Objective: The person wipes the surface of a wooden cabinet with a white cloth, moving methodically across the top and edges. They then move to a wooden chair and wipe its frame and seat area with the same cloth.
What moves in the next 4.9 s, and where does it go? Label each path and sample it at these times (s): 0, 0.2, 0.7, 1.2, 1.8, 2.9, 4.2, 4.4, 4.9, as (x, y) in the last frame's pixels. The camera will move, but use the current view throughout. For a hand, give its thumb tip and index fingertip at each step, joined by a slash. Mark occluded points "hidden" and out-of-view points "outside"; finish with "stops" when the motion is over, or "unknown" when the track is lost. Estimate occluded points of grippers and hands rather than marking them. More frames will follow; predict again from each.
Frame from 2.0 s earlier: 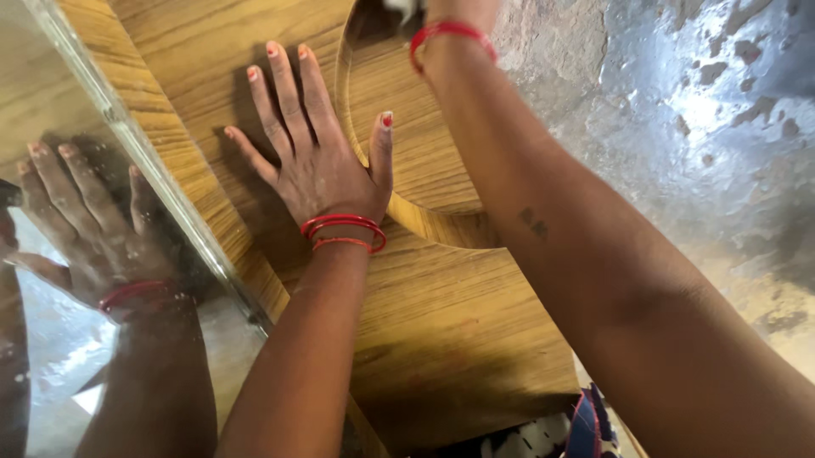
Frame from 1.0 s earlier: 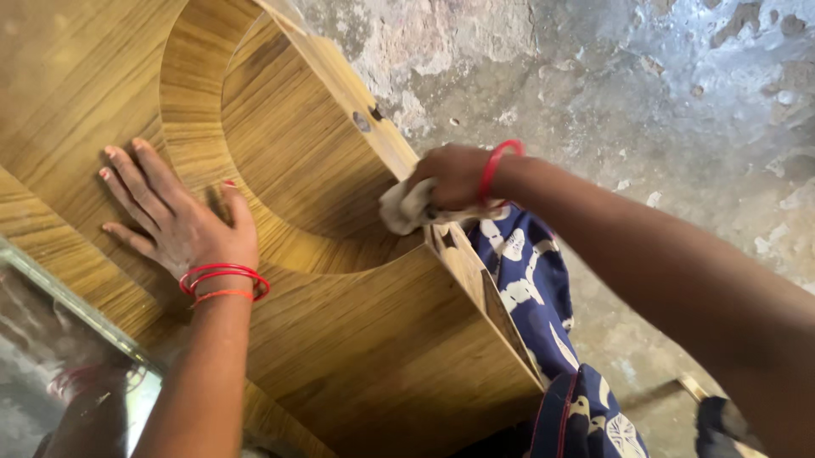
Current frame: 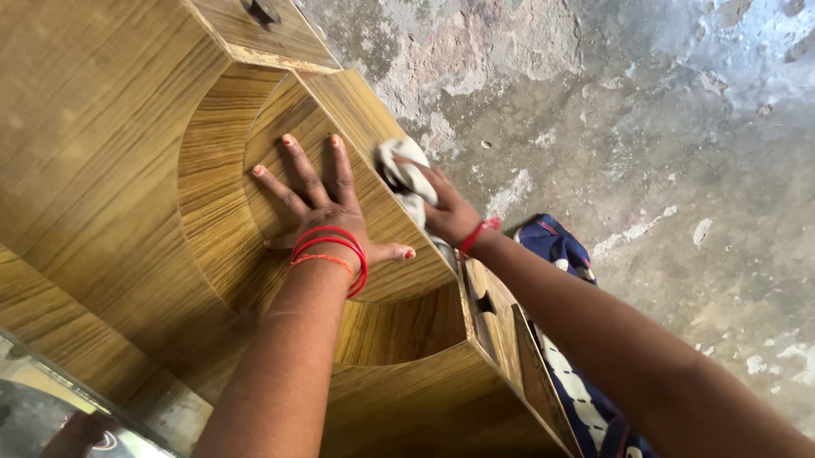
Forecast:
white cloth: (407, 178) (418, 195) (423, 203) (404, 175) (395, 160) (335, 93) (350, 88) (382, 114) (431, 199)
right hand: (409, 201)/(399, 167) (416, 202)/(403, 169) (435, 214)/(402, 179) (426, 189)/(391, 158) (415, 174)/(377, 140) (342, 110)/(333, 73) (353, 99)/(354, 69) (384, 112)/(388, 91) (439, 208)/(432, 178)

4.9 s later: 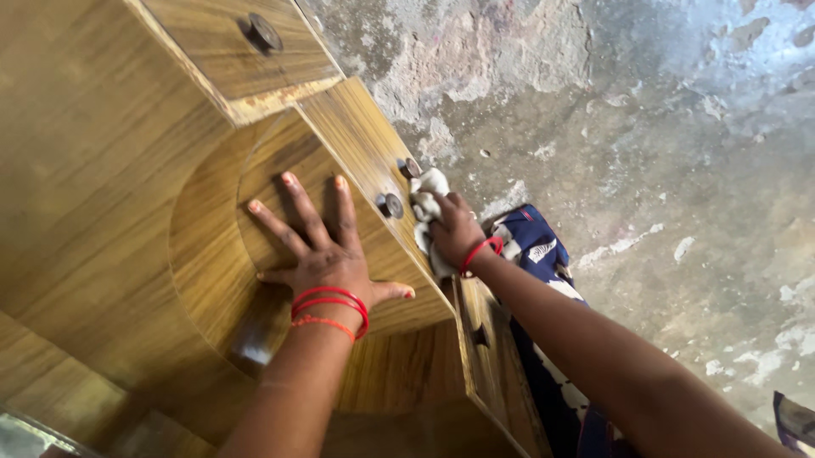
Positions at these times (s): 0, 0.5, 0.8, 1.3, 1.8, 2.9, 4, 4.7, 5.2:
white cloth: (429, 214) (428, 197) (445, 216) outside outside (280, 65) (321, 73) (323, 93) (295, 8)
left hand: (412, 297)/(337, 173) (416, 295)/(337, 165) (372, 241)/(331, 151) (100, 1)/outside (108, 9)/outside (114, 8)/outside (111, 11)/outside (112, 12)/outside (110, 17)/outside
right hand: (437, 224)/(431, 192) (433, 220)/(436, 187) (454, 222)/(449, 182) (258, 39)/outside outside (300, 78)/(281, 78) (326, 80)/(301, 49) (327, 85)/(303, 65) (291, 0)/outside

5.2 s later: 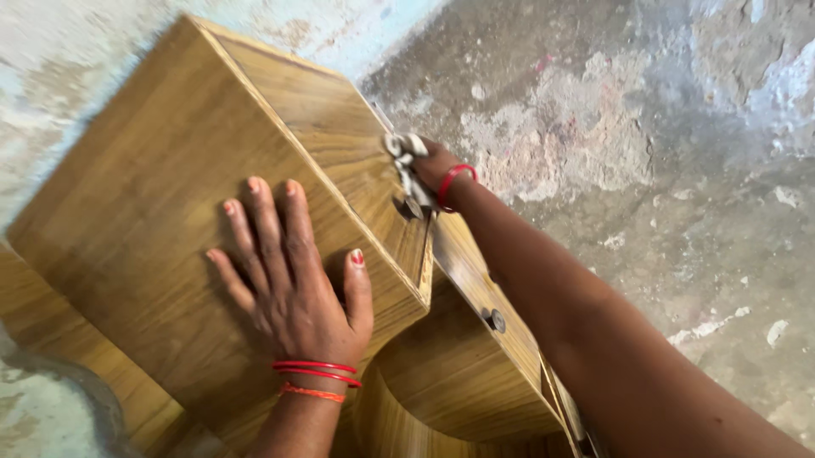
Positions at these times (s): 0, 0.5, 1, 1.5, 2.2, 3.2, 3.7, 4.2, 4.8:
white cloth: (406, 160) (345, 129) (413, 175) (364, 103) (342, 120) (237, 68) (354, 222) (386, 326) (166, 155)
left hand: (356, 250)/(284, 187) (357, 255)/(287, 191) (357, 257)/(286, 191) (358, 255)/(288, 191) (354, 250)/(290, 187) (352, 244)/(262, 190) (355, 258)/(241, 203) (272, 322)/(198, 280) (262, 329)/(190, 292)
right hand: (405, 157)/(400, 139) (345, 143)/(318, 108) (414, 183)/(404, 163) (372, 119)/(363, 94) (348, 134)/(326, 92) (242, 70)/(222, 17) (364, 234)/(340, 209) (378, 340)/(365, 304) (154, 189)/(100, 156)

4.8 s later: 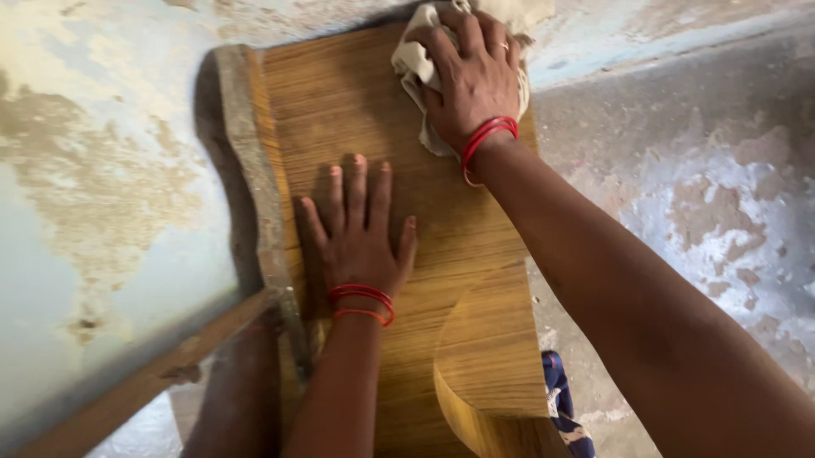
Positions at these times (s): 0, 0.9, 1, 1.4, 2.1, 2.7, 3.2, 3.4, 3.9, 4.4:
white cloth: (452, 64) (448, 119) (448, 123) (482, 202) (365, 81) (380, 223) (449, 176) (428, 134) (247, 102) hidden
left hand: (409, 218)/(383, 163) (407, 217)/(376, 162) (404, 217)/(375, 161) (392, 214)/(376, 161) (417, 218)/(355, 162) (402, 319)/(353, 278) (406, 242)/(371, 200) (408, 245)/(371, 202) (407, 257)/(374, 222) (409, 246)/(371, 202)

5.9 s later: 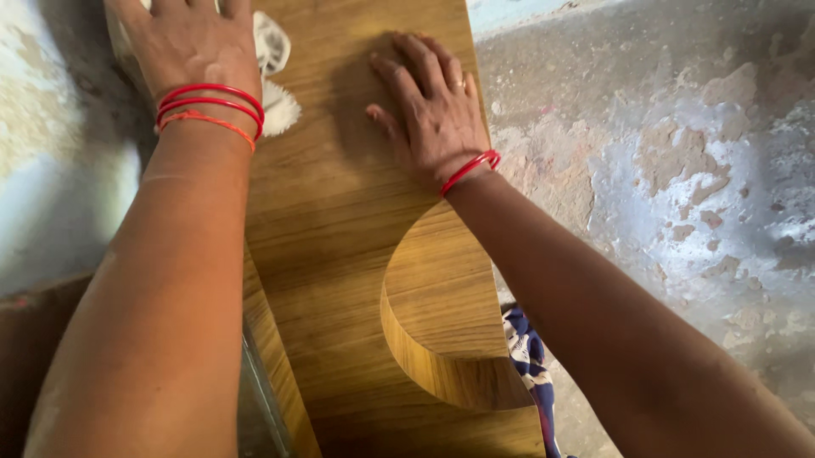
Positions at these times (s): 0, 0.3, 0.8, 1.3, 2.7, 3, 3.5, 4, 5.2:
white cloth: (248, 64) (189, 59) (221, 159) (160, 6) (339, 183) (356, 5) (281, 71) (327, 281) (442, 430)
left hand: (194, 93)/outside (218, 125)/(208, 35) (264, 186)/(250, 158) (225, 18)/outside (386, 172)/(371, 150) (393, 43)/(415, 14) (322, 78)/(297, 35) (370, 290)/(348, 257) (485, 446)/(473, 423)
right hand: (372, 107)/(379, 53) (372, 111)/(379, 55) (385, 112)/(382, 59) (381, 125)/(384, 60) (403, 122)/(391, 58) (395, 101)/(427, 8) (384, 108)/(405, 39) unknown

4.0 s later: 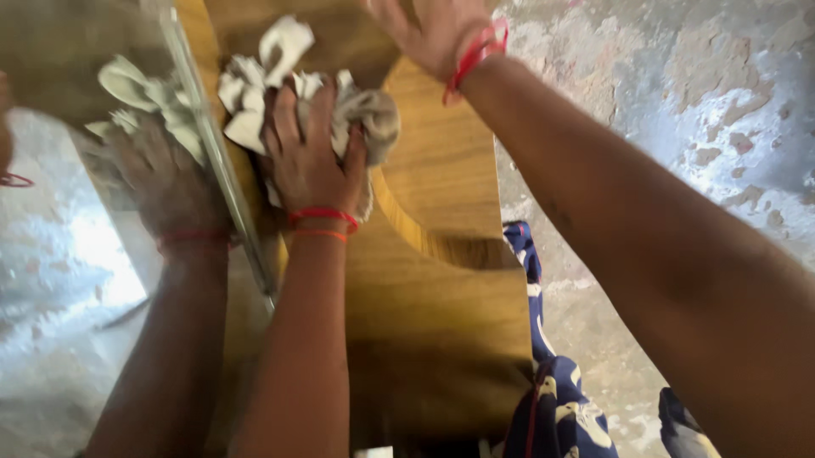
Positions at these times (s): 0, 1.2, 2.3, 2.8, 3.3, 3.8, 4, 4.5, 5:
white cloth: (306, 112) (423, 294) (429, 301) (438, 381) (427, 393) (480, 368) (443, 303) (498, 396) (481, 297)
left hand: (354, 134)/(328, 83) (466, 315)/(455, 289) (424, 390)/(391, 377) (322, 423)/(309, 407) (353, 400)/(354, 384) (409, 368)/(375, 329) (410, 364)/(373, 326) (408, 350)/(379, 323) (402, 347)/(377, 323)

